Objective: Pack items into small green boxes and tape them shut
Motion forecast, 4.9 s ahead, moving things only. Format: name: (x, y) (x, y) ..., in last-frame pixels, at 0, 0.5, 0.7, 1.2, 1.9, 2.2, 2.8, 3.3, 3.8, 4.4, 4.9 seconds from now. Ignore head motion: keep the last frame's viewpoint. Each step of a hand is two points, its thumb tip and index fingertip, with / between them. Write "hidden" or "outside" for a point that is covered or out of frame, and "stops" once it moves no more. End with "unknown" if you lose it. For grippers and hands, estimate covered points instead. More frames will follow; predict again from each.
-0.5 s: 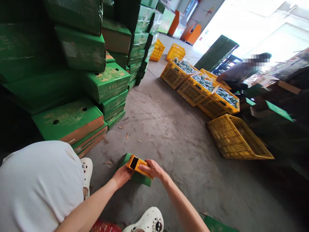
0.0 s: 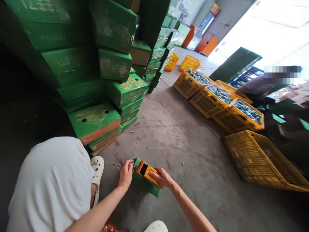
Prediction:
orange tape dispenser: (149, 174) (150, 177) (149, 177) (150, 178) (153, 178) (152, 178) (151, 178) (152, 177) (152, 179) (155, 180) (165, 190)
left hand: (131, 165)/(135, 163) (144, 166)/(141, 169) (145, 166)/(141, 169) (142, 166)/(140, 168) (119, 154)/(120, 155) (119, 156)/(121, 157) (129, 164)/(130, 165) (132, 161)/(132, 162) unknown
right hand: (149, 173)/(154, 178) (150, 177)/(154, 181) (150, 178)/(154, 181) (149, 178)/(152, 181) (152, 178)/(158, 182) (151, 179)/(156, 183) (151, 177)/(157, 182) (151, 176)/(158, 182) (150, 179)/(157, 184) (151, 180)/(157, 184) (161, 188)/(166, 194)

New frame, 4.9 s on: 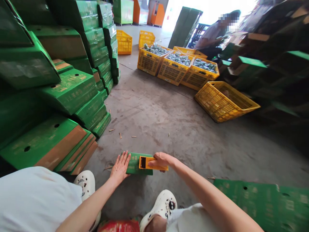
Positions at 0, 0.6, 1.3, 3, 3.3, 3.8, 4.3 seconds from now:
small green cardboard box: (136, 164) (136, 164) (140, 167) (138, 167) (136, 169) (133, 171) (133, 171)
orange tape dispenser: (153, 164) (154, 164) (171, 170) (164, 167) (169, 155) (148, 167) (147, 171)
left hand: (127, 174)/(130, 155) (141, 174)/(140, 156) (143, 179)/(148, 162) (135, 176)/(140, 158) (134, 165)/(128, 157) (134, 159)/(135, 163) (134, 162)/(132, 162)
right hand: (149, 165)/(156, 167) (150, 165)/(157, 167) (168, 171)/(173, 171) (164, 165)/(168, 164) (163, 155)/(172, 158) (146, 168)/(155, 169) (148, 175)/(153, 174)

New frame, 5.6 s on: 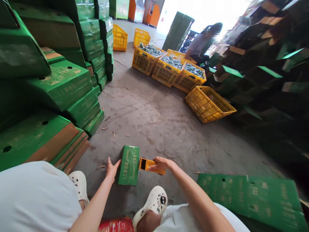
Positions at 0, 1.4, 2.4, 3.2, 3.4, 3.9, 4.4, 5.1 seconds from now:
small green cardboard box: (129, 166) (118, 161) (118, 162) (107, 155) (104, 154) (104, 154) (101, 154) (113, 156)
orange tape dispenser: (152, 166) (135, 166) (138, 170) (116, 154) (129, 160) (131, 159) (134, 159) (139, 159)
left hand: (118, 159)/(115, 157) (111, 153)/(111, 153) (110, 153)/(110, 155) unknown
right hand: (150, 171)/(154, 169) (136, 168)/(141, 171) (134, 170)/(141, 172) (114, 154)/(119, 158) (128, 159)/(133, 162) (126, 160)/(131, 162) unknown

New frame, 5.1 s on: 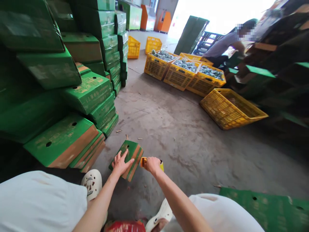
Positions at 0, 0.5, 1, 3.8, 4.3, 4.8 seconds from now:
small green cardboard box: (127, 160) (136, 167) (134, 168) hidden hidden hidden
orange tape dispenser: (152, 164) (161, 171) (164, 176) stops
left hand: (132, 161)/(126, 151) (129, 162)/(126, 160) unknown
right hand: (147, 164)/(148, 164) (158, 172)/(157, 174) (146, 151)/(146, 151) (236, 222)/(234, 227) outside (263, 226)/outside

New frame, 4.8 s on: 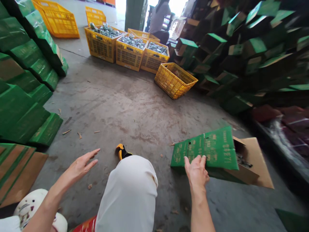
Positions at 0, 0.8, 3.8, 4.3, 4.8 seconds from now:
open green cardboard box: (234, 156) (234, 156) (26, 104) (28, 175) (54, 167)
open green cardboard box: (186, 153) (187, 153) (149, 130) stops
left hand: (98, 159)/(99, 150) (102, 161)/(103, 153) (36, 86)/(49, 81) unknown
right hand: (188, 156)/(199, 157) (179, 144)/(181, 144) (103, 124)/(119, 105) (70, 163)/(68, 158) unknown

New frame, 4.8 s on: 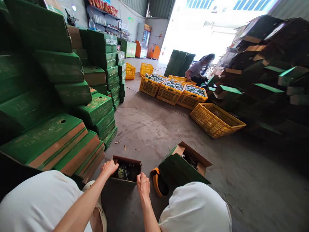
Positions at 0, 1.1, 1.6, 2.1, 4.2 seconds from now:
open green cardboard box: (126, 171) (136, 178) (136, 179) stops
left hand: (116, 164)/(113, 165) (129, 178)/(130, 171) (128, 173)/(130, 173) (126, 170)/(129, 168) (127, 177)/(129, 178)

